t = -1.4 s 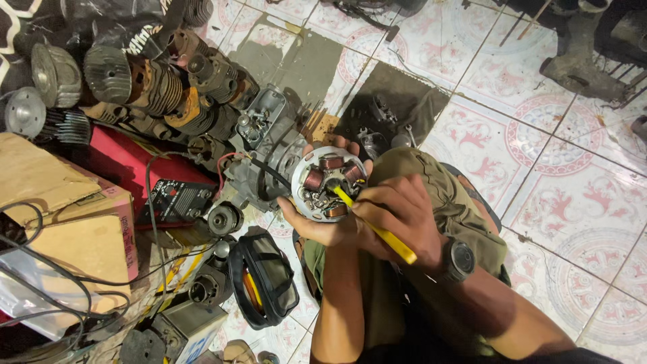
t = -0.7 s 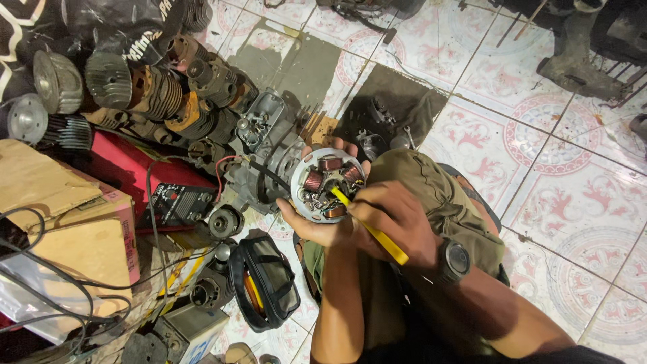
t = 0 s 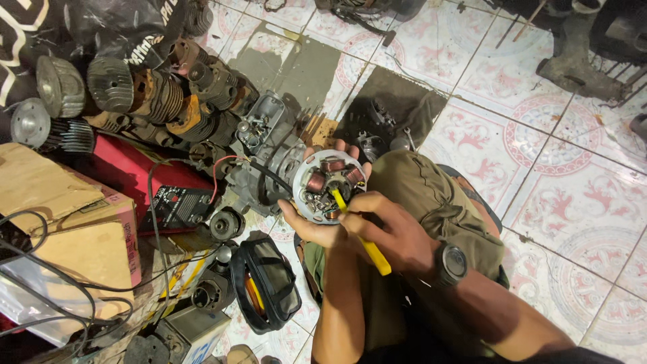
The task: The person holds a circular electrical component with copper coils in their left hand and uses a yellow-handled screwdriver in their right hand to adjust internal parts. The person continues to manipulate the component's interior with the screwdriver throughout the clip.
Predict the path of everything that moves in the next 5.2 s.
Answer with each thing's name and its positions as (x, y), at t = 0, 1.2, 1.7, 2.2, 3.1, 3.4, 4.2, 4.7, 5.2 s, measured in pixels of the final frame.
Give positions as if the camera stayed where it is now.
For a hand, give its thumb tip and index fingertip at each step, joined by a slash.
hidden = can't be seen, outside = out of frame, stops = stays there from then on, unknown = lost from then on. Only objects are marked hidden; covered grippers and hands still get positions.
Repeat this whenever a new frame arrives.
left hand: (278, 199)/(309, 151) (278, 202)/(305, 152) (277, 200)/(308, 151) (277, 201)/(308, 151) (281, 199)/(312, 151) (280, 200)/(311, 152) (281, 199)/(317, 153) (283, 186)/(318, 145) (283, 199)/(318, 151)

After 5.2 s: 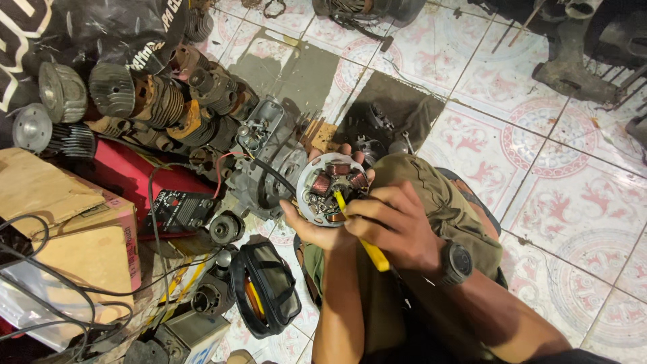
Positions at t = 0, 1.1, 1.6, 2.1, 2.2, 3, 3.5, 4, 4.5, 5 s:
yellow toothbrush-like tool: (361, 231) (367, 237) (366, 238) (366, 236) (360, 228) (365, 227) (430, 224) (426, 205) (408, 212) (393, 223)
left hand: (283, 202)/(317, 154) (283, 201)/(316, 153) (283, 201)/(315, 153) (284, 199)/(318, 153) (283, 202)/(317, 154) (283, 197)/(318, 149) (284, 191)/(321, 148) (294, 185)/(324, 147) (293, 178)/(329, 144) (298, 182)/(333, 143)
right hand: (355, 230)/(347, 230) (361, 236)/(352, 234) (358, 238)/(348, 234) (356, 234)/(349, 233) (354, 229)/(347, 228) (362, 233)/(349, 224) (418, 226)/(410, 230) (409, 202)/(432, 200) (385, 207)/(401, 200) (371, 219)/(378, 211)

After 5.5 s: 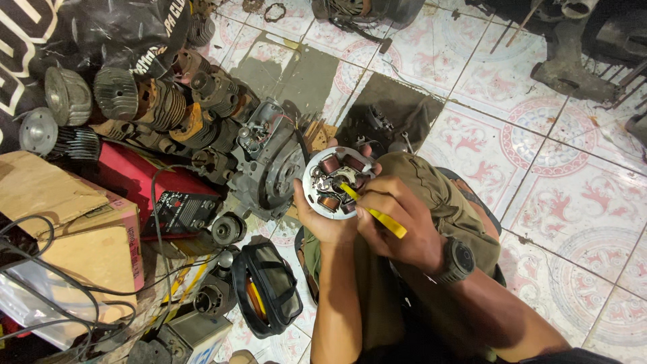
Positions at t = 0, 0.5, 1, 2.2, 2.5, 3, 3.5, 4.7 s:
right hand: (360, 207)/(359, 205) (354, 214)/(351, 208) (353, 220)/(353, 211) (355, 213)/(355, 207) (357, 215)/(358, 211) (356, 214)/(357, 211) (358, 210)/(355, 208) (368, 210)/(366, 203)

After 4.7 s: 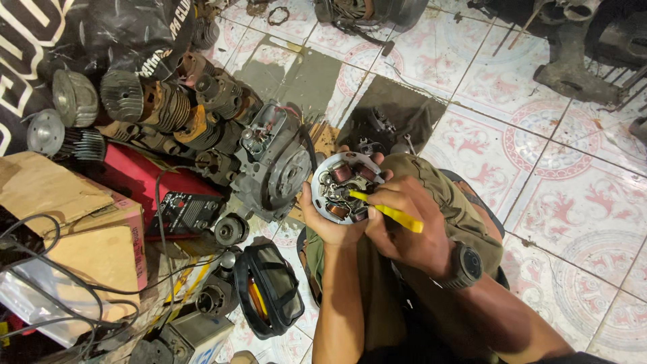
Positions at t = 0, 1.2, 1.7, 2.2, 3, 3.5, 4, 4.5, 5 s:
yellow toothbrush-like tool: (385, 210) (385, 207) (391, 207) (394, 207) (396, 204) (397, 201) (399, 201) (402, 203) (396, 198)
left hand: (303, 186)/(346, 148) (310, 183)/(348, 149) (315, 181)/(352, 149) (314, 181)/(349, 150) (314, 179)/(345, 151) (315, 180)/(345, 153) (316, 179)/(346, 150) stops
right hand: (371, 210)/(369, 203) (372, 205)/(370, 199) (376, 207)/(372, 201) (380, 206)/(377, 200) (380, 206)/(375, 198) (389, 201)/(378, 195) (390, 205)/(378, 194) (392, 205)/(380, 195) (388, 201)/(378, 193)

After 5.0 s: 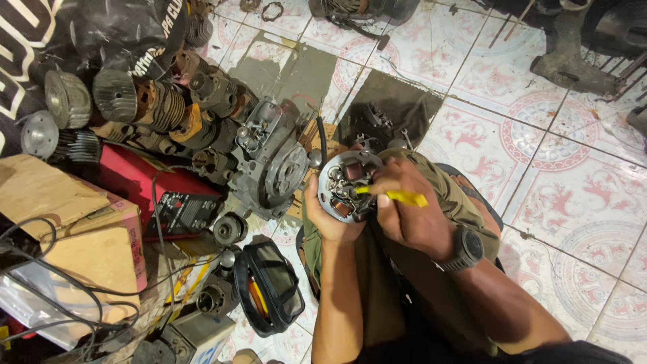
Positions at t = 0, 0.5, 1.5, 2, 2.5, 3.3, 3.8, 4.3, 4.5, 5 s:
yellow toothbrush-like tool: (391, 194) (397, 202) (401, 205) (401, 201) (405, 207) (407, 215) (405, 213) (405, 214) (423, 217) (471, 185)
left hand: (310, 172)/(341, 147) (307, 171)/(340, 145) (310, 171)/(346, 146) (311, 172)/(344, 148) (315, 176)/(348, 148) (313, 176)/(352, 149) (315, 176)/(348, 153) (315, 176)/(346, 155) (321, 175)/(361, 149) (308, 194)/(346, 150)
right hand: (383, 197)/(372, 190) (387, 205)/(375, 195) (388, 206)/(377, 196) (389, 204)/(379, 196) (393, 211)/(378, 205) (399, 223)/(387, 207) (394, 217)/(381, 209) (391, 215)/(384, 210) (416, 231)/(402, 218) (477, 188)/(477, 177)

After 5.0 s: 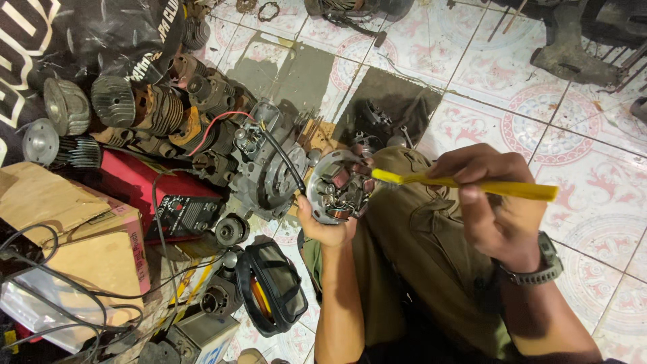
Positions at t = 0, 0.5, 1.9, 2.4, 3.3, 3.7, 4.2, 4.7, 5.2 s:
yellow toothbrush-like tool: (463, 184) (414, 200) (391, 208) (387, 213) (392, 207) (389, 208) (386, 210) (376, 190) (381, 186)
left hand: (303, 196)/(341, 150) (301, 194)/(334, 147) (305, 193)/(333, 148) (304, 192)/(333, 146) (302, 190)/(333, 145) stops
right hand: (469, 188)/(469, 176) (409, 206)/(405, 200) (381, 214)/(371, 196) (374, 220)/(363, 207) (378, 216)/(374, 204) (377, 215)/(367, 203) (371, 214)/(359, 203) (362, 197)/(354, 186) (364, 188)/(355, 183)

